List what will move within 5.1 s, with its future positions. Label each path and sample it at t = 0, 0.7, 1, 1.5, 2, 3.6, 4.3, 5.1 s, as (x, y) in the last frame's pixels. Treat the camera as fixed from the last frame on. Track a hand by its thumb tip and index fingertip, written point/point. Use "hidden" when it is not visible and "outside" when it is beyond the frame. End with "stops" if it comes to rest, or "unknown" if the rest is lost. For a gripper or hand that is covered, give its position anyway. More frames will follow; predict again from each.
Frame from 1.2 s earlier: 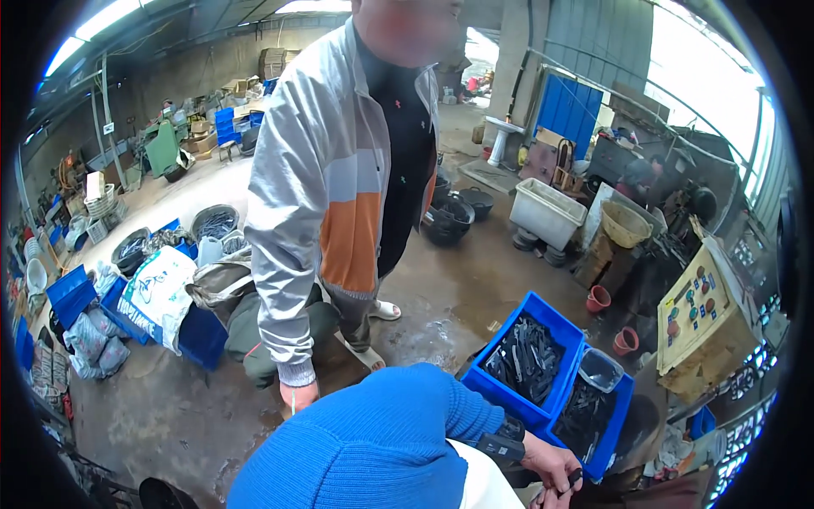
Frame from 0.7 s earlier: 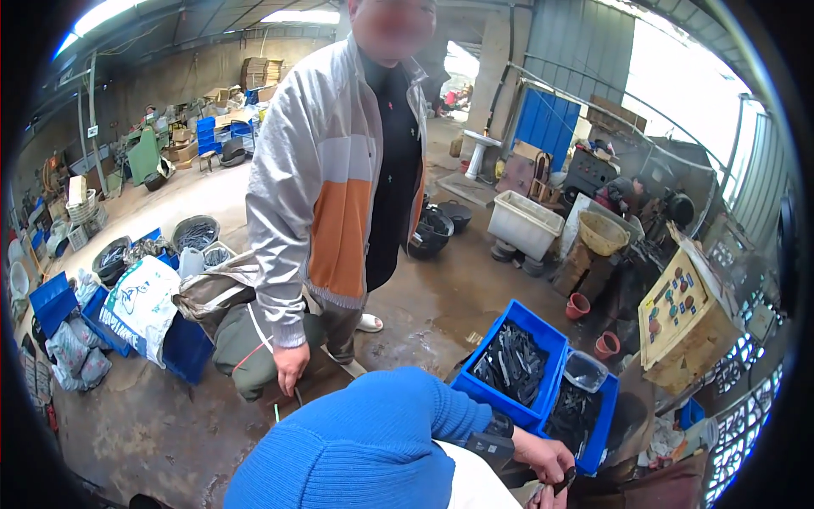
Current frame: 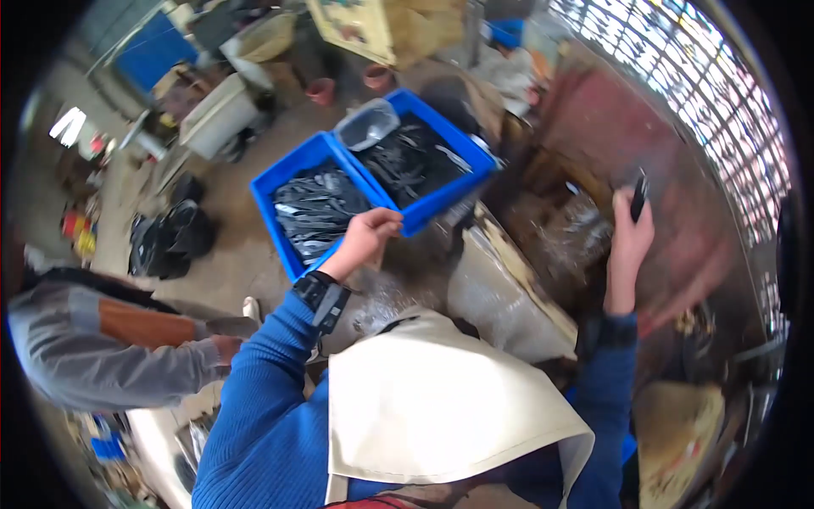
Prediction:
bunch of black metal blades: (639, 197) (671, 182) (677, 185) (682, 196) (651, 177) (580, 314) (589, 282) (582, 337)
rusty metal clamp fixture with lever handle: (575, 233) (575, 233) (575, 233) (575, 233) (586, 231) (561, 271) stops
left hand: (398, 226)/(403, 221) (355, 209)/(359, 205) (336, 194)/(338, 191) (419, 179)/(420, 178) (400, 167)/(403, 164) (536, 234)/(531, 230) (555, 265)/(567, 262) (545, 237)/(556, 245)
right hand: (619, 195)/(621, 193) (660, 180)/(675, 183) (665, 188)/(676, 190) (667, 194)/(672, 198) (642, 176)/(649, 186) (571, 316)/(574, 304) (587, 280)/(587, 272) (583, 335)/(586, 326)

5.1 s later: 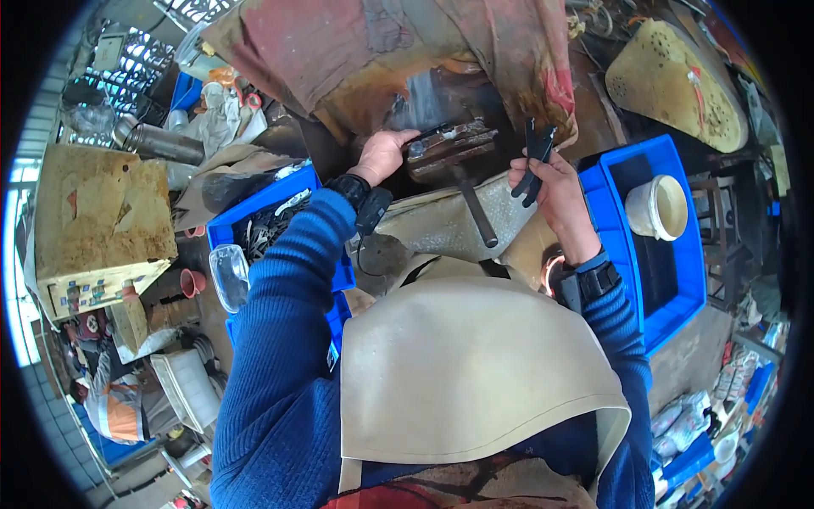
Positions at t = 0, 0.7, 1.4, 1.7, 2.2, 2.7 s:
bunch of black metal blades: (534, 163) (542, 163) (550, 163) (565, 174) (565, 177) (556, 170)
rusty metal clamp fixture with lever handle: (452, 153) (452, 153) (458, 147) (480, 136) (437, 108) (431, 102)
single black metal blade: (434, 134) (413, 137) (453, 137) hidden hidden hidden
left hand: (405, 147)/(419, 136) (383, 145)/(402, 134) (459, 222)/(479, 213) (451, 161)/(459, 143) (385, 30)/(375, 18) (376, 26)/(365, 18)

